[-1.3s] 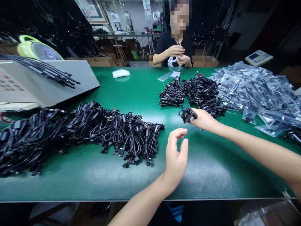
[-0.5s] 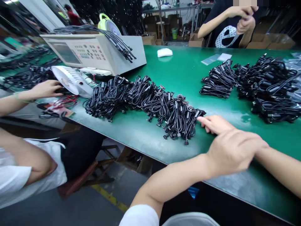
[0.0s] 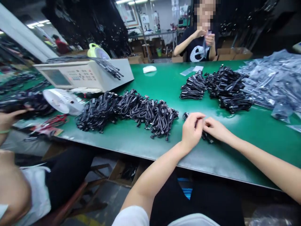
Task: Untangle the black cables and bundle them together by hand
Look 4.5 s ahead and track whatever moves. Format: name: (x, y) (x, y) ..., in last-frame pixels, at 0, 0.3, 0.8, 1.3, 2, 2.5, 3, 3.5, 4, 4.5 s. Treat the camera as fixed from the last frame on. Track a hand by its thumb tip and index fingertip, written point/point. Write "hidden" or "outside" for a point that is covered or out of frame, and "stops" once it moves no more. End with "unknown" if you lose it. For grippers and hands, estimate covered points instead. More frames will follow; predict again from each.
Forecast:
coiled black cable: (203, 132) (206, 129) (210, 122) (214, 131) (215, 131) (219, 133) (218, 133) (223, 130) (241, 118) (237, 118)
left hand: (202, 120)/(205, 119) (202, 120)/(199, 116) (203, 118)/(198, 119) (210, 122)/(207, 122) (215, 129)/(209, 120) (212, 127)/(210, 117) (209, 124)/(210, 119) (213, 126)/(211, 120) (221, 137)/(218, 130) (220, 135)/(217, 130)
right hand: (204, 126)/(206, 129) (210, 137)/(209, 130) (218, 130)/(213, 127) (213, 135)/(213, 140) (211, 136)/(210, 138) (214, 131)/(213, 139) (212, 131)/(215, 140) (220, 124)/(216, 126) (240, 113)/(238, 112) (238, 113)/(236, 112)

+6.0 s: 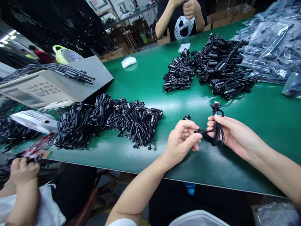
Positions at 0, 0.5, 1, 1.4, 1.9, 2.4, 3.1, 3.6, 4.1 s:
coiled black cable: (217, 126) (217, 126) (218, 125) (218, 125) (232, 118) (230, 119) (216, 126) (214, 126) hidden
left hand: (201, 135)/(196, 130) (203, 135)/(193, 130) (201, 137)/(192, 134) (203, 140)/(194, 137) (206, 143)/(201, 137) (206, 142)/(200, 136) (209, 143)/(205, 140) (209, 143)/(205, 140) (184, 118)/(183, 116)
right hand: (213, 116)/(210, 119) (212, 117)/(209, 119) (214, 116)/(211, 118) (214, 115)/(210, 118) (230, 109)/(228, 110) (228, 110)/(228, 110) (211, 118)/(210, 119) (210, 119)/(209, 120) unknown

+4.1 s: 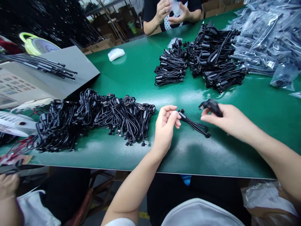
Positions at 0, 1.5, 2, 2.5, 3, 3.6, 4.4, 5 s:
coiled black cable: hidden (211, 121) (211, 122) (230, 112) (227, 113) (223, 116) (211, 125) (211, 127)
coiled black cable: (194, 124) (196, 127) (197, 126) (215, 111) (213, 111) (209, 115) (159, 118) (159, 117)
left hand: (177, 111)/(176, 110) (191, 121)/(189, 119) (192, 121)/(189, 120) (211, 144)/(207, 136) (209, 139)/(210, 133) (208, 138)/(206, 128) (185, 122)/(188, 118) (186, 121)/(187, 117)

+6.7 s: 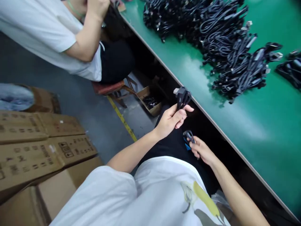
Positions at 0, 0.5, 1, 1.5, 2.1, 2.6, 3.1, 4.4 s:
coiled black cable: (181, 102) (159, 108) (170, 109) (230, 139) outside outside outside outside
left hand: (183, 111)/(191, 111) (161, 111)/(167, 114) (170, 112)/(176, 116) (225, 143)/(227, 140) (300, 175)/outside outside outside outside

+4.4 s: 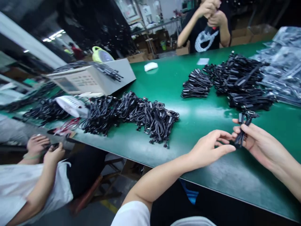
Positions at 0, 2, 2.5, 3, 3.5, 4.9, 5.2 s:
coiled black cable: hidden (220, 128) (221, 135) (223, 136) (222, 139) (224, 139) (228, 145)
left hand: (236, 148)/(231, 138) (226, 133)/(220, 128) (221, 131)/(220, 128) (218, 130)/(208, 124) (220, 131)/(210, 127) (220, 133)/(212, 124) (224, 136)/(217, 127)
right hand: (240, 123)/(236, 121) (212, 138)/(213, 139) (224, 142)/(220, 146) (219, 145)/(224, 141) (220, 146)/(224, 149) (219, 146)/(221, 151) (217, 147)/(216, 146)

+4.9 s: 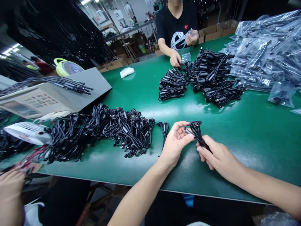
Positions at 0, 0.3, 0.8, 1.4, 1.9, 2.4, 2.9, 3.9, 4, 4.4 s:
coiled black cable: (201, 139) (205, 145) (225, 129) (223, 128) (223, 128) (223, 129) (229, 134) (214, 153) (217, 153) (216, 152)
coiled black cable: (165, 136) (165, 136) (165, 136) (165, 136) (165, 136) (165, 136) (165, 136) (203, 151) (204, 150) (205, 149)
left hand: (194, 135)/(188, 125) (198, 138)/(192, 127) (220, 166)/(219, 154) (222, 158)/(216, 156) (221, 159)/(217, 156) (220, 155)/(217, 157) (212, 155)/(212, 156) (194, 138)/(188, 131) (191, 136)/(188, 130) (193, 137)/(191, 128)
right hand: (198, 147)/(201, 152) (194, 150)/(195, 148) (223, 113)/(223, 115) (227, 115)/(226, 114) (227, 115)/(225, 114) (227, 115)/(225, 115) (216, 122)/(214, 127) (196, 152)/(197, 159) (200, 148)/(191, 151) (200, 145)/(191, 148)

